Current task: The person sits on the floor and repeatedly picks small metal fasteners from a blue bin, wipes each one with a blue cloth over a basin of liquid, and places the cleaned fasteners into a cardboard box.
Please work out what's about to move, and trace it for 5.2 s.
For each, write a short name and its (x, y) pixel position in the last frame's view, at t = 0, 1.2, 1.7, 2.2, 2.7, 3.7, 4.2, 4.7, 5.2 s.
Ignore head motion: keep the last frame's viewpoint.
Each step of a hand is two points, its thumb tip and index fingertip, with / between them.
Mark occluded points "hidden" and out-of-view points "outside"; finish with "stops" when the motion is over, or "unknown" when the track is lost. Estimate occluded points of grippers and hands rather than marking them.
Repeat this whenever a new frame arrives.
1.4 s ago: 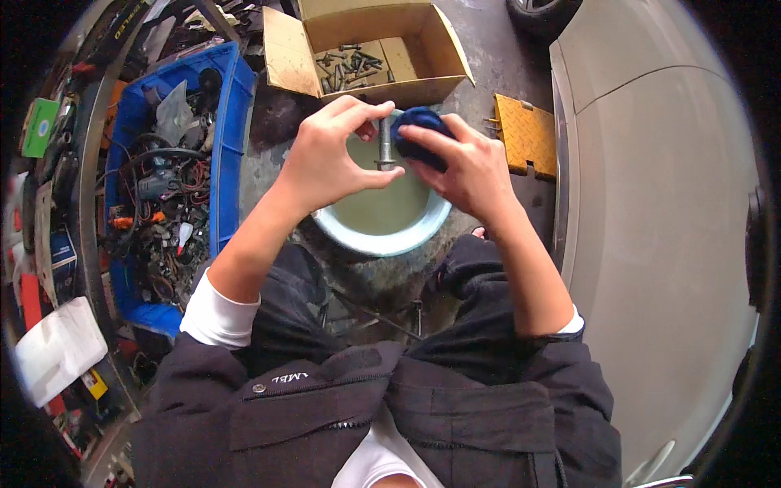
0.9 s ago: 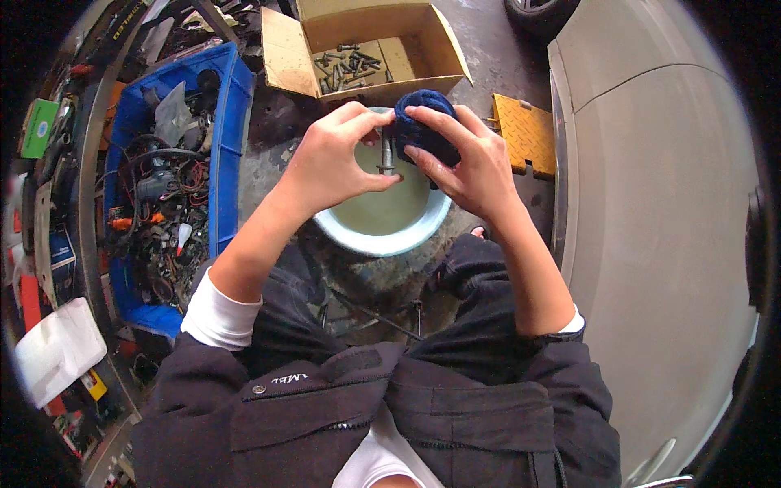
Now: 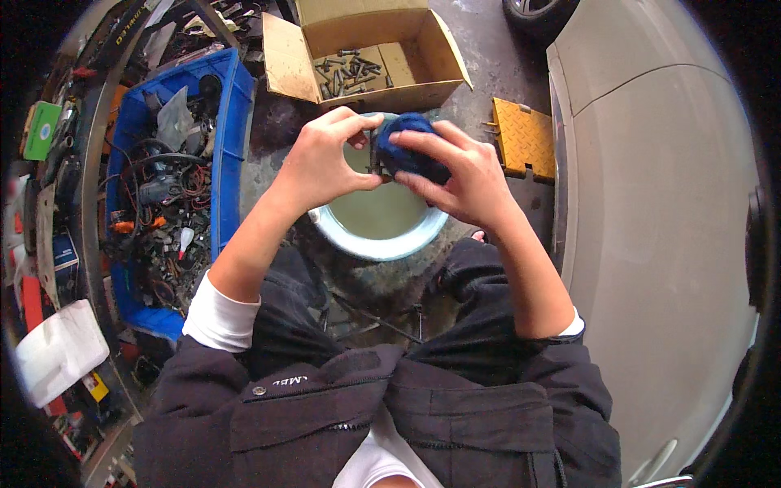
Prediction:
silver metal bolt: (375, 152) (378, 132) (387, 141) (379, 136) (383, 137) (376, 124) (386, 136) (357, 150) (385, 146)
dark blue cloth: (412, 146) (414, 159) (422, 149) (419, 144) (422, 146) (423, 147) (397, 176) (429, 155) (402, 176)
left hand: (372, 174)/(383, 122) (390, 169)/(384, 100) (393, 180)/(389, 106) (379, 167)/(391, 101) (384, 171)/(389, 100) (375, 148)/(383, 96) (388, 145)/(379, 119) (376, 133)/(344, 98) (383, 152)/(377, 112)
right hand: (401, 175)/(397, 134) (401, 164)/(405, 123) (407, 154)/(412, 117) (408, 148)/(417, 112) (410, 154)/(415, 114) (414, 149)/(419, 113) (390, 194)/(391, 128) (412, 174)/(412, 123) (382, 175)/(384, 138)

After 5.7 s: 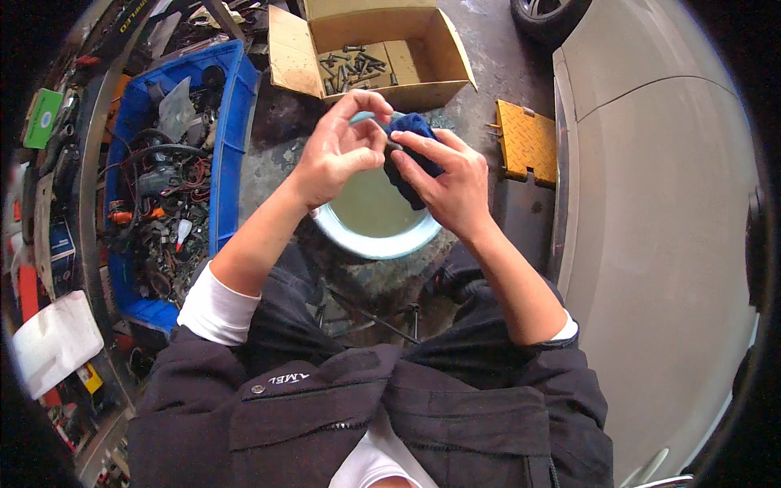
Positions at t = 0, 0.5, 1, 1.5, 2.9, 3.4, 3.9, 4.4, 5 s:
silver metal bolt: (390, 145) (386, 122) (399, 130) (391, 133) (381, 124) (383, 115) (384, 118) (392, 121) (389, 116)
dark blue cloth: (412, 156) (409, 163) (431, 138) (429, 131) (419, 136) stops
left hand: (379, 158)/(384, 109) (380, 121)/(384, 100) (388, 142)/(391, 121) (380, 145)/(387, 129) (377, 130)/(377, 122) (375, 128)/(373, 115) (378, 128)/(374, 117) (390, 129)/(385, 126) (387, 126)/(388, 117)
right hand: (397, 157)/(400, 135) (401, 159)/(403, 132) (405, 158)/(421, 107) (410, 158)/(410, 119) (400, 144)/(422, 104) (403, 142)/(423, 100) (404, 147)/(420, 107) (404, 142)/(424, 104) (400, 148)/(417, 108)

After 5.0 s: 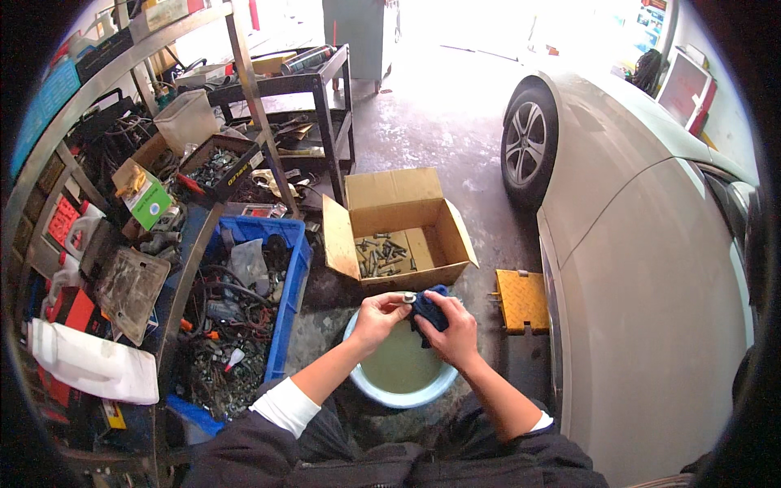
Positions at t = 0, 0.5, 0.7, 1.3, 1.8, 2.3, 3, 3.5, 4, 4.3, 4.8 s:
silver metal bolt: (410, 299) (418, 303) (418, 303) (403, 283) (394, 273) (372, 273) (401, 303) (396, 302) stops
dark blue cloth: (431, 311) (438, 315) (438, 317) (423, 305) (411, 289) (391, 282) (418, 318) (439, 302) (410, 310) (412, 306) (413, 303)
left hand: (409, 306)/(410, 299) (417, 316)/(417, 297) (418, 311)/(418, 301) (399, 293)/(396, 273) (393, 290)/(391, 263) (372, 288)/(370, 260) (399, 310)/(402, 290) (397, 304)/(390, 294) (399, 310)/(391, 299) (399, 313)/(393, 300) (396, 306)/(387, 307)
right hand: (417, 320)/(427, 294) (425, 317)/(437, 294) (426, 322)/(435, 298) (411, 305)/(418, 280) (399, 289)/(410, 267) (378, 278)/(385, 260) (413, 307)/(419, 289) (428, 312)/(445, 276) (401, 340)/(417, 277) (399, 329)/(417, 283) (408, 324)/(415, 283)

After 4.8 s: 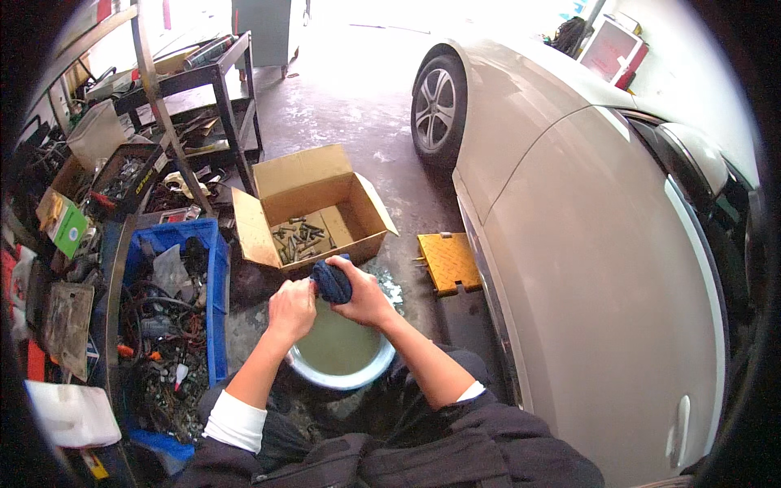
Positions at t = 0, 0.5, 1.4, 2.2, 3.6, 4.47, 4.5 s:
silver metal bolt: (312, 282) (323, 281) (323, 284) (331, 280) (330, 283) (310, 264) (307, 263)
dark blue cloth: (332, 281) (342, 276) (343, 270) (352, 266) (347, 269) (357, 264) (363, 260)
left hand: (317, 286)/(309, 289) (325, 290)/(319, 278) (333, 286)/(327, 283) (334, 284)/(334, 285) (335, 289)/(330, 284) (316, 267)/(308, 263) (316, 266)/(307, 262)
right hand: (332, 303)/(330, 260) (337, 300)/(341, 255) (339, 287)/(346, 247) (342, 285)/(356, 246) (344, 285)/(351, 248) (347, 282)/(360, 240) (349, 281)/(364, 238)

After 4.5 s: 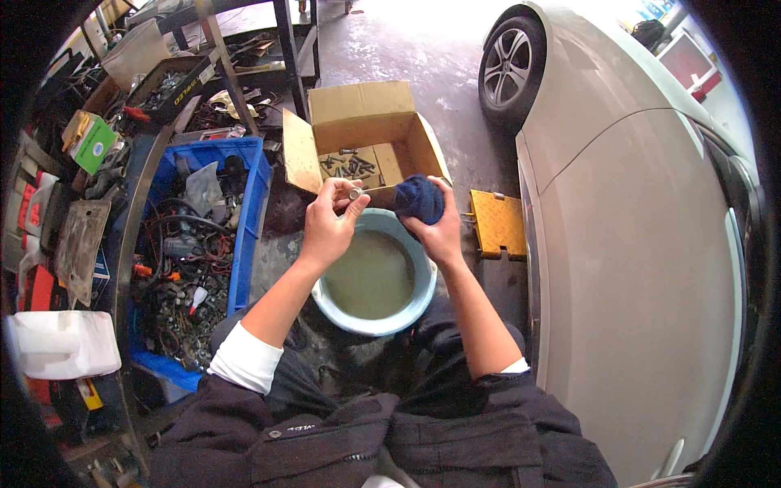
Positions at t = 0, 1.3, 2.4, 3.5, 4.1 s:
silver metal bolt: (356, 193) (351, 199) (370, 213) stops
dark blue cloth: (419, 200) (391, 218) (395, 213) (404, 211) (399, 217)
left hand: (366, 196)/(356, 191) (361, 199)/(358, 194) (370, 216)/(366, 211) (376, 218)/(370, 210) (375, 221)/(370, 210)
right hand: (399, 220)/(424, 176) (393, 242)/(403, 192) (385, 229)/(400, 186) (393, 231)/(397, 195) (387, 239)/(390, 199)

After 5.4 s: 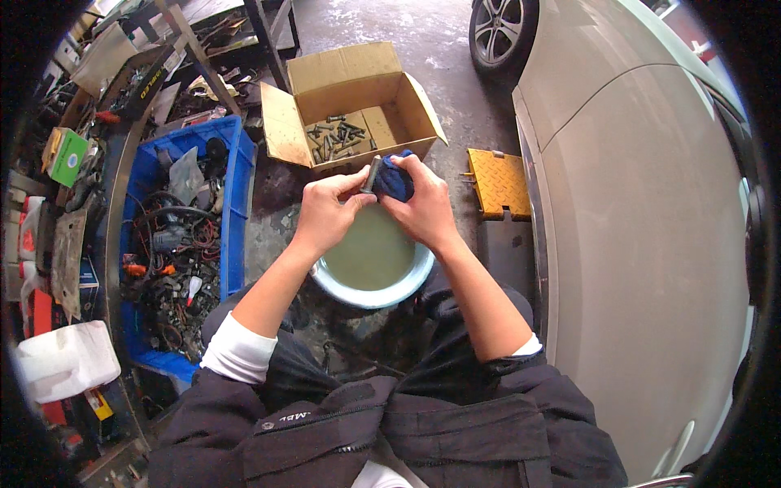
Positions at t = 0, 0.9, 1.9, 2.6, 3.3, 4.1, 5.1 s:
silver metal bolt: (372, 174) (359, 181) (365, 182) (367, 174) (348, 172) (360, 178) (361, 175)
dark blue cloth: (394, 177) (378, 192) (393, 173) (394, 173) (384, 204) (371, 237) (390, 184)
left hand: (363, 194)/(363, 163) (355, 201)/(360, 171) (363, 193)/(363, 173) (364, 183)/(363, 171) (331, 154)/(341, 161) (358, 178)/(365, 153) (358, 188)/(363, 163)
right hand: (381, 198)/(391, 163) (376, 204)/(382, 169) (387, 195)/(399, 152) (383, 197)/(396, 158) (392, 230)/(376, 194) (376, 260)/(350, 213) (378, 198)/(387, 161)

